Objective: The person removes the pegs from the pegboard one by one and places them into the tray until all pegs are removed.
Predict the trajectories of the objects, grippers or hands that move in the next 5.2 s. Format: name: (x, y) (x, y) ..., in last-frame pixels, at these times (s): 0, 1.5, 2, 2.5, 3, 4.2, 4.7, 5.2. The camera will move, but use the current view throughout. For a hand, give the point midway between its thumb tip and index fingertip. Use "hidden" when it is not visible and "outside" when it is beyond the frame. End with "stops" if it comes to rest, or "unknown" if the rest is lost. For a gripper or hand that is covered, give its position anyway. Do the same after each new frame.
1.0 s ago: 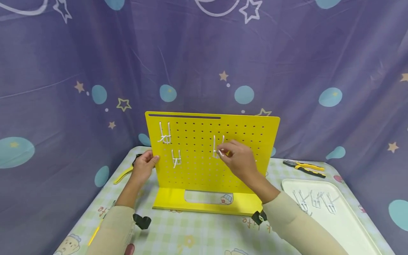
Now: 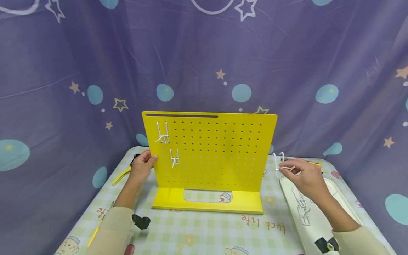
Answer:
white pegboard hook: (280, 167) (324, 220) stops
right hand: (275, 170) (320, 216) (321, 203) (314, 185) (286, 172) (208, 162) (177, 161) (169, 159)

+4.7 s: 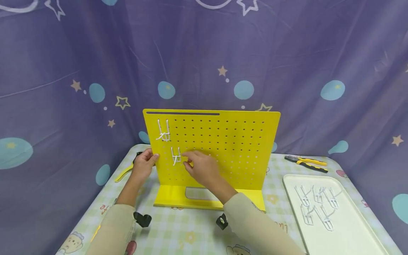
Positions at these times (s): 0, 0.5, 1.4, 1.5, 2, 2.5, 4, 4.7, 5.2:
white pegboard hook: (177, 157) (175, 157) (175, 158) (175, 158) (174, 158) (174, 159) (207, 171) (251, 180) (294, 184)
right hand: (178, 159) (171, 157) (172, 157) (171, 157) (171, 158) (172, 160) (204, 173) (249, 183) (290, 186)

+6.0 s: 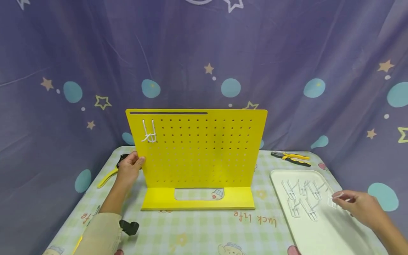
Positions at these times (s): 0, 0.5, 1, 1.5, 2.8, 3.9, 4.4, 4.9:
white pegboard hook: (332, 199) (326, 209) stops
right hand: (327, 200) (329, 209) (331, 194) (308, 175) (203, 146) (145, 135) (145, 134) (144, 130)

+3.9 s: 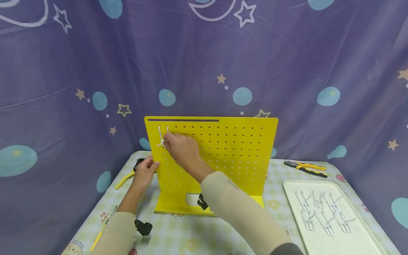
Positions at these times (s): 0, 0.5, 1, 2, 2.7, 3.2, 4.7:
white pegboard hook: (163, 139) (164, 138) (162, 134) (198, 158) (248, 182) (288, 211) (328, 253)
right hand: (161, 139) (161, 138) (160, 135) (195, 160) (244, 185) (284, 213) (327, 234)

